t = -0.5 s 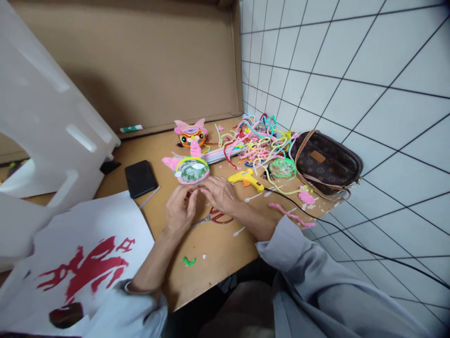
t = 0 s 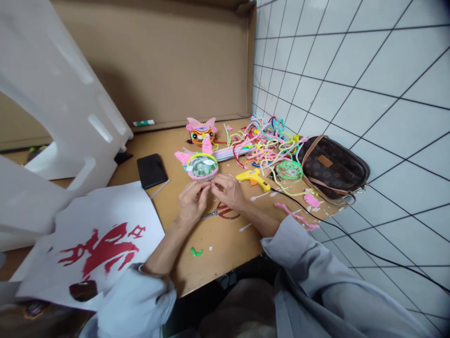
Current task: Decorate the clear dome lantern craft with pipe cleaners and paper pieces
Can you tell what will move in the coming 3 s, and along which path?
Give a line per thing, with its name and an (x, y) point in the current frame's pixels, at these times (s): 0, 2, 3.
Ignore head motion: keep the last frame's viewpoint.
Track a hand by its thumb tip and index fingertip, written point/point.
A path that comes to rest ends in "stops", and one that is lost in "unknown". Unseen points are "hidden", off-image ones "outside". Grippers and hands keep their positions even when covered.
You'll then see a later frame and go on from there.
left hand: (208, 187)/(211, 187) (197, 182)/(197, 175) (200, 184)/(201, 177)

